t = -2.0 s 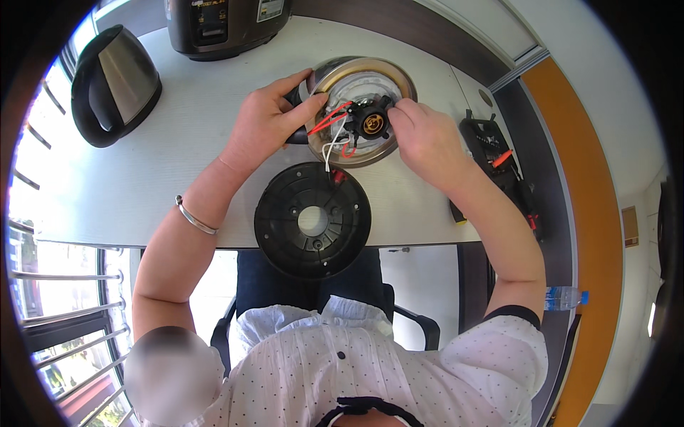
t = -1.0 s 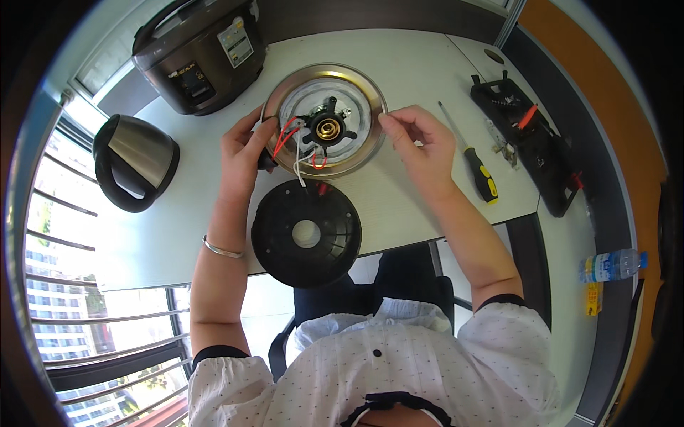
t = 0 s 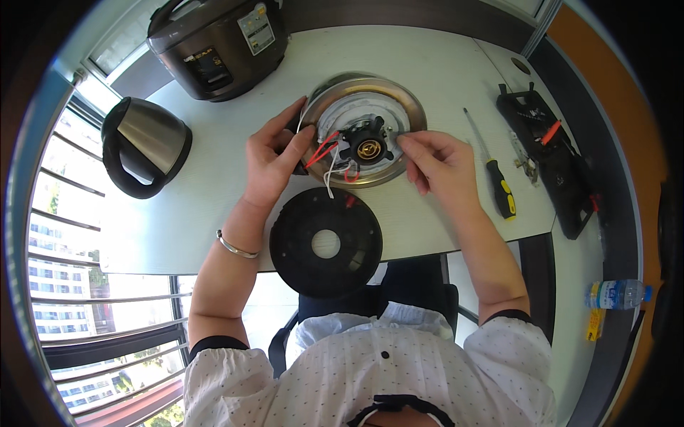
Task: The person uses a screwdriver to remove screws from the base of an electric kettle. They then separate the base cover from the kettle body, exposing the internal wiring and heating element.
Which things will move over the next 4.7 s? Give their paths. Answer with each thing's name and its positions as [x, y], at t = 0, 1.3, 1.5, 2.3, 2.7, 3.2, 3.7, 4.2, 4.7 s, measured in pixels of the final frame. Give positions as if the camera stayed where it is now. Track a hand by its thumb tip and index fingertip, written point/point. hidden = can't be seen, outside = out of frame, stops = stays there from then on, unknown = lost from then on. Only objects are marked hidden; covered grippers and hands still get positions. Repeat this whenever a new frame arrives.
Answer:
left hand: [308, 132]/[301, 103] [313, 133]/[304, 103] [326, 135]/[313, 102] stops
right hand: [402, 142]/[398, 144] [394, 144]/[399, 141] [409, 144]/[412, 140] [416, 137]/[415, 132] [411, 135]/[409, 128] [409, 136]/[406, 126] [412, 135]/[408, 126] [410, 136]/[402, 126] [417, 138]/[406, 125]

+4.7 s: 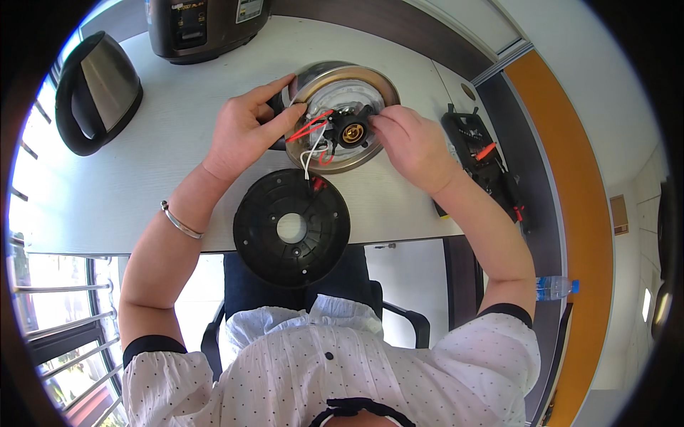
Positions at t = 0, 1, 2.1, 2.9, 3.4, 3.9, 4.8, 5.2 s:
stainless steel kettle with exposed wiring: [342, 116] [343, 119] [341, 116] [333, 117] [339, 119] [339, 118] [314, 109] [318, 116]
left hand: [297, 111]/[290, 83] [295, 115]/[292, 82] [297, 112]/[291, 82] [287, 106]/[281, 78] [293, 114]/[288, 82] [292, 114]/[289, 83] [250, 99]/[259, 87] [263, 109]/[272, 81]
right hand: [381, 135]/[376, 121] [381, 143]/[377, 130] [373, 132]/[377, 125] [368, 128]/[369, 123] [370, 145]/[371, 135] [375, 141]/[376, 131] [363, 137]/[383, 109] [365, 150]/[379, 118]

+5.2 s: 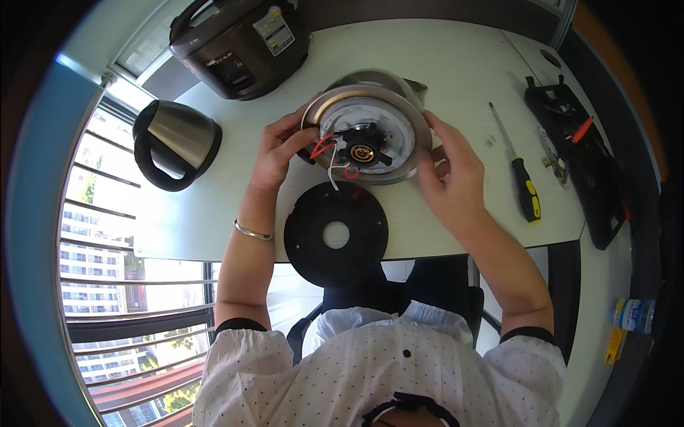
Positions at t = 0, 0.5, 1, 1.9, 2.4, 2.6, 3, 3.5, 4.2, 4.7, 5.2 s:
stainless steel kettle with exposed wiring: [366, 128] [370, 128] [374, 127] [387, 121] [381, 122] [378, 123] [366, 125] [361, 120] [365, 118] stops
left hand: [312, 133]/[319, 103] [322, 123]/[321, 96] [319, 124]/[314, 110] [342, 154]/[344, 127] [335, 145]/[341, 123] [335, 154]/[340, 126] [347, 164]/[346, 127] [347, 154]/[344, 124] [350, 155]/[345, 121] [348, 155]/[345, 125] [343, 153]/[344, 123]
right hand: [423, 154]/[428, 116] [425, 162]/[434, 116] [437, 155]/[441, 111] [452, 145]/[447, 117] [439, 151]/[442, 114] [435, 153]/[440, 111] [419, 155]/[427, 111] [410, 150]/[417, 113] [408, 150]/[419, 115] [410, 151]/[421, 115] [391, 132]/[424, 76]

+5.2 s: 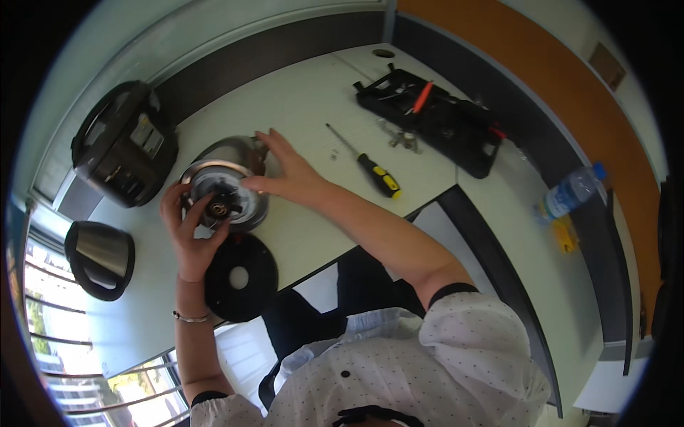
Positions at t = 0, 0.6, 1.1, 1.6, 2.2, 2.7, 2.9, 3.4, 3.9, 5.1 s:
stainless steel kettle with exposed wiring: [227, 184] [232, 187] [237, 180] [238, 175] [240, 173] [239, 175] [237, 175] [239, 173] [236, 174] [232, 194]
left hand: [223, 220]/[212, 196] [223, 221]/[209, 202] [227, 204]/[216, 180] [221, 208]/[209, 182] [221, 209]/[209, 182] [223, 214]/[210, 185] [224, 214]/[212, 185] [228, 214]/[215, 184] [229, 216]/[216, 185] [217, 208]/[197, 181]
right hand: [248, 188]/[263, 131] [253, 191]/[264, 138] [325, 161]/[325, 133] [455, 129]/[453, 127] [449, 133]/[447, 129] [426, 115]/[426, 110] [425, 114]/[423, 108] [416, 87]/[416, 83] [414, 86]/[412, 84] [345, 170]/[324, 177]

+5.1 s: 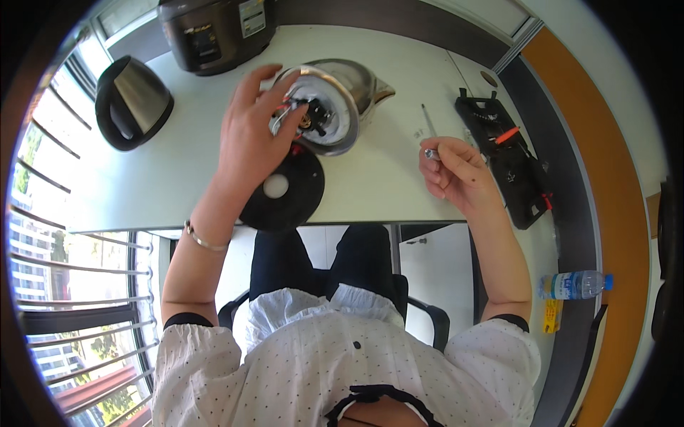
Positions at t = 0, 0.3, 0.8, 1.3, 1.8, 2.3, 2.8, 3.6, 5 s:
round black plastic base cover: [278, 187] [276, 184] [284, 203] [285, 205] stops
small silver socket: [432, 154] [386, 165] [371, 144] [367, 138] [365, 120] [358, 113] stops
left hand: [300, 109]/[300, 73] [298, 91]/[287, 52] [298, 105]/[293, 76] [296, 109]/[296, 73] [297, 115]/[296, 76] [295, 118]/[296, 78] unknown
right hand: [444, 147]/[421, 141] [401, 169]/[385, 155] [380, 152]/[371, 139] [377, 143]/[371, 133] [362, 129]/[370, 121] [359, 123]/[362, 114] [360, 124]/[363, 110] [360, 113]/[364, 129] [362, 124]/[368, 116]

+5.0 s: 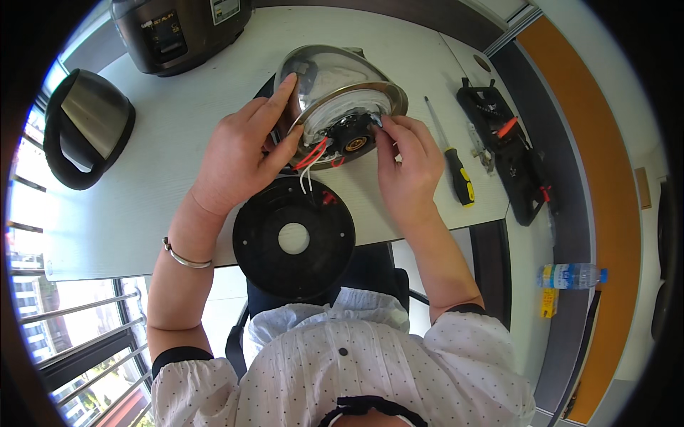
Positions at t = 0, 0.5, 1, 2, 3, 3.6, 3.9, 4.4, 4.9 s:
small silver socket: [376, 120] [371, 117] [371, 119] [501, 117] hidden hidden hidden hidden hidden
small silver socket: hidden hidden hidden hidden hidden [390, 137] [373, 118] [369, 121] hidden
right hand: [376, 132]/[385, 123] [373, 117]/[374, 133] [372, 126]/[382, 125] [499, 122]/[503, 121] [504, 101]/[505, 100] [395, 141]/[391, 142] [376, 119]/[373, 124] [372, 118]/[374, 123] [365, 134]/[372, 134]

